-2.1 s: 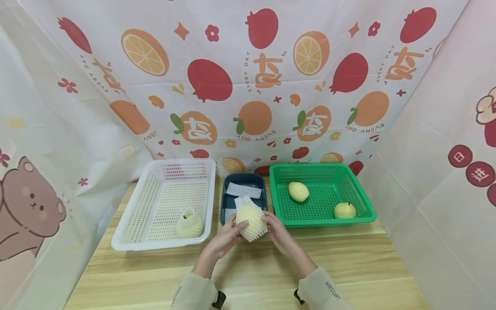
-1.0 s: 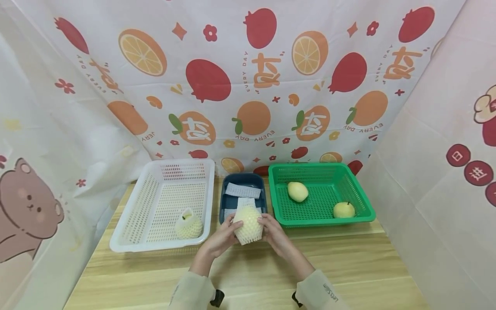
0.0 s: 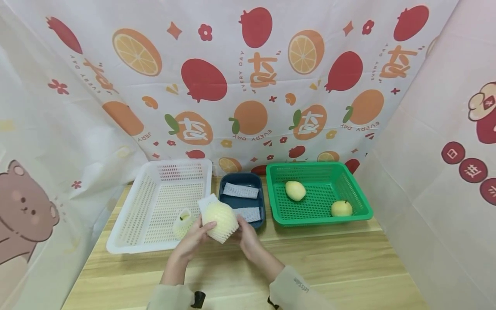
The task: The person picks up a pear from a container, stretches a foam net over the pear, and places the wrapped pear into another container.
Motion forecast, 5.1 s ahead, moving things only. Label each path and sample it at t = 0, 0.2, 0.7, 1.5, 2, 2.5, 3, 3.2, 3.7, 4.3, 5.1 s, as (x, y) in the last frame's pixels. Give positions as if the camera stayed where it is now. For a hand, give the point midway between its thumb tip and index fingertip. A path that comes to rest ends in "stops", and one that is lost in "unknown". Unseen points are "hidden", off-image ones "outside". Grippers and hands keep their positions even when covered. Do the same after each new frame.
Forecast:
yellow pear in white foam net: (220, 220) (206, 215) (171, 208) (147, 216) (161, 225) stops
left hand: (201, 215) (189, 212) (153, 205) (127, 213) (143, 219) (143, 221) (144, 225) (145, 220) (134, 203) (216, 205) (263, 213)
right hand: (218, 219) (201, 235) (188, 235) stops

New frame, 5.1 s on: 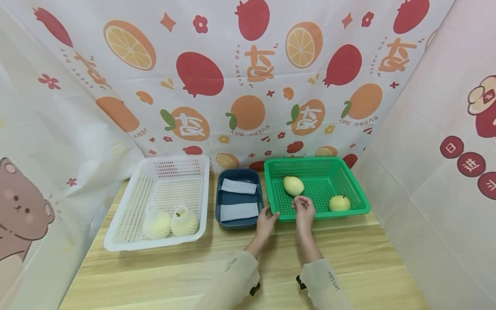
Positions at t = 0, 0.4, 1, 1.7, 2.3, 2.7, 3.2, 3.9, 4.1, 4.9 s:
yellow pear with stem: (339, 203) (339, 203) (337, 204) (330, 201) (324, 196) (315, 193) (299, 194) (267, 213) (260, 218) (250, 233)
right hand: (284, 197) (306, 187) (330, 202) (315, 200) (311, 196) (301, 191) (285, 193) (251, 212) (243, 218) (239, 230)

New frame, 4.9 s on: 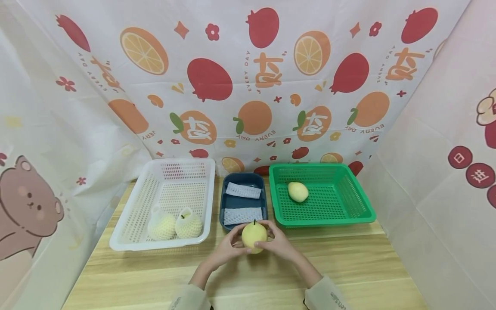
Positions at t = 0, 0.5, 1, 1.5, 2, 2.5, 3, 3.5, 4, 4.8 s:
yellow pear with stem: (254, 237) (250, 248) (249, 250) stops
left hand: (237, 237) (235, 248) (235, 252) (233, 252) (221, 237) (205, 221) (209, 221) stops
right hand: (243, 233) (240, 245) (237, 249) (235, 250) (236, 250) (243, 245) (243, 226) (230, 213) stops

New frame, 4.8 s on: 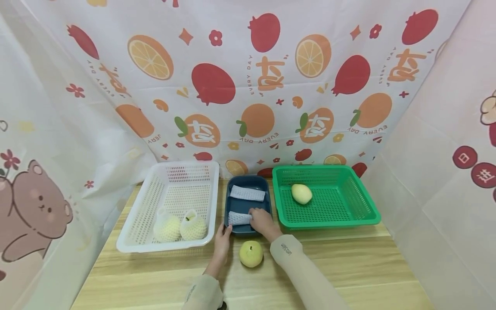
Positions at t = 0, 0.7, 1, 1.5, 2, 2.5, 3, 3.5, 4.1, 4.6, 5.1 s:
white foam net sleeve: (244, 219) (244, 206) (244, 205) (246, 205) (248, 208) (247, 214) (240, 212) (243, 215) (253, 225) (252, 232) (253, 244)
left hand: (214, 223) (214, 223) (213, 222) (218, 223) (227, 224) (230, 223) (230, 220) (232, 220) (238, 223) (232, 224) (228, 237)
right hand: (237, 218) (238, 210) (237, 210) (238, 208) (239, 213) (238, 218) (242, 214) (240, 221) (244, 218) (243, 222) (248, 238)

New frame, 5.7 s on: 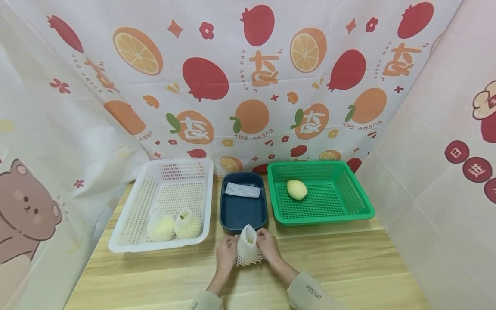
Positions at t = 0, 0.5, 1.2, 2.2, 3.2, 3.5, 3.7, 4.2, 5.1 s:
yellow pear with stem: (248, 251) (254, 251) (253, 251) (252, 252) (254, 250) (250, 244) (247, 235) (246, 226) (248, 222)
white foam net sleeve: (248, 246) (254, 247) (253, 248) (253, 249) (254, 247) (249, 241) (245, 232) (245, 223) (247, 220)
left hand: (223, 241) (228, 241) (227, 243) (225, 246) (241, 249) (233, 243) (229, 234) (230, 220) (233, 220)
right hand: (242, 237) (249, 237) (249, 239) (251, 241) (251, 243) (249, 236) (246, 230) (238, 230) (240, 226)

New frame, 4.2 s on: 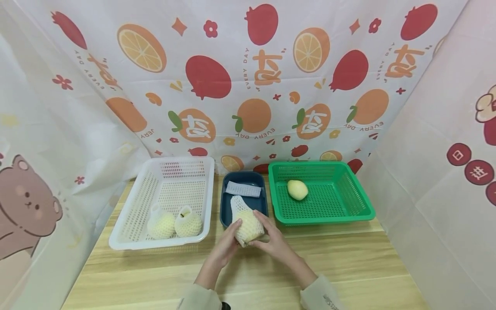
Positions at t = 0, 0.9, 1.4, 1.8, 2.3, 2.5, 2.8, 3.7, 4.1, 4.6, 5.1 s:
yellow pear with stem: (247, 225) (249, 221) (250, 219) (245, 221) (253, 217) (255, 218) (254, 219) (252, 220) (255, 217) (249, 221) (244, 219)
white foam net sleeve: (246, 222) (248, 219) (249, 218) (244, 219) (253, 216) (254, 217) (253, 218) (252, 218) (255, 217) (249, 219) (244, 217)
right hand: (239, 229) (240, 225) (242, 223) (239, 224) (247, 214) (248, 214) (247, 214) (249, 213) (250, 212) (247, 214) (244, 211)

